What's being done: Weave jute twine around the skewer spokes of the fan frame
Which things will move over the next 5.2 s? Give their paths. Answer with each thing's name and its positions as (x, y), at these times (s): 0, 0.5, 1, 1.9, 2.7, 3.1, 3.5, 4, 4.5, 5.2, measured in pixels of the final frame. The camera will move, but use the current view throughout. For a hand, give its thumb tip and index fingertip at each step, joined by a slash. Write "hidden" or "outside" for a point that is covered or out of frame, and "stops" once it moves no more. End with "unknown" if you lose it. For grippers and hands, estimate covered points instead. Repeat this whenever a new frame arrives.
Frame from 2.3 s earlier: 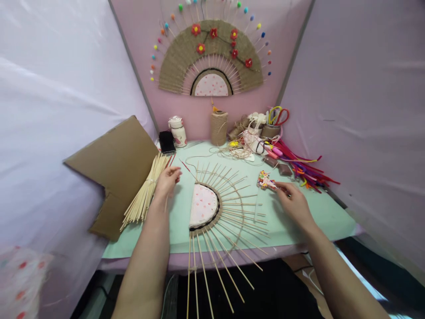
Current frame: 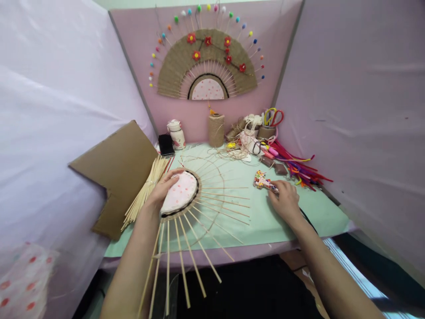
fan frame with bare skewer spokes: (187, 196) (180, 168) (195, 173) (191, 162) (195, 150) (191, 155) (192, 155) stops
floral patterned glue gun: (264, 182) (268, 182) (268, 182) (268, 182) (267, 182) (286, 172) (269, 180) (260, 184) stops
left hand: (183, 177)/(183, 172) (193, 170)/(186, 170) (209, 177)/(207, 172) (207, 166)/(208, 168) (211, 159)/(210, 157) (207, 161)/(205, 160) (207, 163)/(207, 161) (210, 164)/(210, 161) stops
right hand: (271, 190)/(270, 183) (219, 173)/(219, 169) (213, 171)/(215, 170) (215, 175)/(217, 174) (273, 189)/(274, 185) (281, 184)/(278, 185) (261, 191)/(259, 187) (252, 187)/(250, 191) (251, 188)/(247, 189) (251, 188)/(246, 189)

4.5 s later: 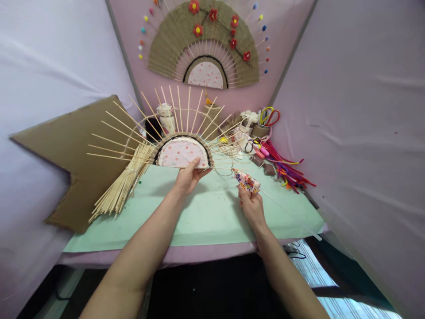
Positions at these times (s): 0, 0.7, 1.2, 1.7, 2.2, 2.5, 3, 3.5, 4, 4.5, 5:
fan frame with bare skewer spokes: (183, 146) (184, 146) (184, 146) (183, 146) (182, 146) (178, 145) (174, 145) (156, 145) (152, 141) (175, 147) (171, 146)
floral patterned glue gun: (247, 183) (246, 183) (246, 183) (246, 183) (251, 184) (260, 181) (266, 185) stops
jute twine strand: (226, 175) (226, 175) (226, 175) (226, 175) (226, 175) (226, 175) (226, 175) (223, 153) (224, 162) (219, 162) (222, 169)
left hand: (200, 157)/(200, 155) (201, 157)/(201, 156) (201, 157)/(201, 156) (201, 157)/(200, 156) (199, 157)/(199, 155) (196, 154)/(196, 151) (192, 152)/(192, 148) (180, 151)/(173, 148) (177, 151)/(166, 143) (194, 157)/(187, 150) (190, 154)/(182, 148)

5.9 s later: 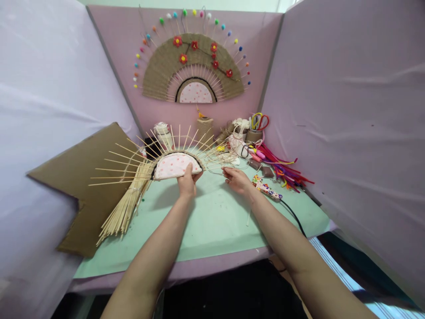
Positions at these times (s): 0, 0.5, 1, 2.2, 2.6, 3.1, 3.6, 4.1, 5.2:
left hand: (191, 163)/(186, 161) (192, 163)/(187, 161) (194, 164)/(188, 162) (202, 167)/(195, 163) (198, 166)/(189, 161) (194, 164)/(185, 159) (198, 165)/(192, 163) (200, 166)/(194, 163) (196, 165)/(190, 161)
right hand: (223, 168)/(223, 169) (222, 169)/(223, 170) (222, 169)/(224, 171) (226, 172)/(226, 174) (226, 168)/(221, 172) (228, 167)/(227, 168) (227, 172)/(228, 167) (226, 173)/(229, 169) (239, 162)/(232, 166)

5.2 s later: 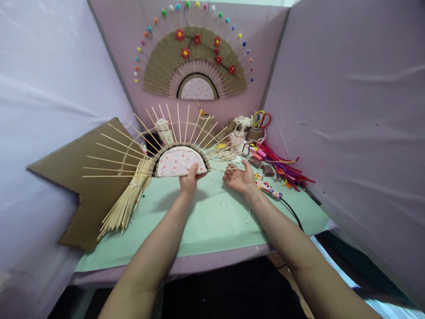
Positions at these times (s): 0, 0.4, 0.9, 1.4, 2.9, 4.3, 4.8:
fan frame with bare skewer spokes: (181, 155) (179, 154) (182, 154) (180, 154) (192, 171) stops
jute twine strand: (224, 170) (226, 170) (227, 171) (222, 170) (228, 177) (232, 176) (233, 176)
left hand: (198, 162)/(191, 158) (193, 161)/(190, 159) (196, 163)/(193, 160) (195, 161)/(191, 160) (227, 171)/(225, 173) (230, 172)/(227, 171) (231, 173)/(229, 171)
right hand: (241, 160)/(234, 164) (231, 164)/(236, 165) (228, 166)/(233, 163) (224, 171)/(227, 168) (227, 172)/(234, 172) (228, 167)/(234, 168) (229, 166)/(234, 167)

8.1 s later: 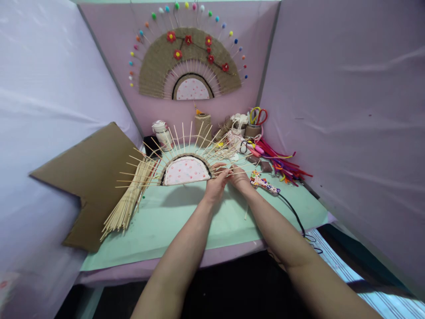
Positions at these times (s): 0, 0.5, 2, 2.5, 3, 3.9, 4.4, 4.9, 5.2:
fan frame with bare skewer spokes: (185, 165) (186, 166) (186, 167) (187, 167) (188, 170) (188, 160) (168, 152) (167, 156) (167, 156)
jute twine strand: (229, 172) (228, 173) (235, 173) (232, 168) (226, 162) (231, 166) (226, 182) (231, 181) (231, 181)
left hand: (230, 169)/(224, 165) (227, 168)/(221, 164) (227, 169)/(222, 163) (228, 170)/(223, 165) (212, 176)/(216, 181) (209, 169)/(211, 165) (188, 169)/(190, 164) stops

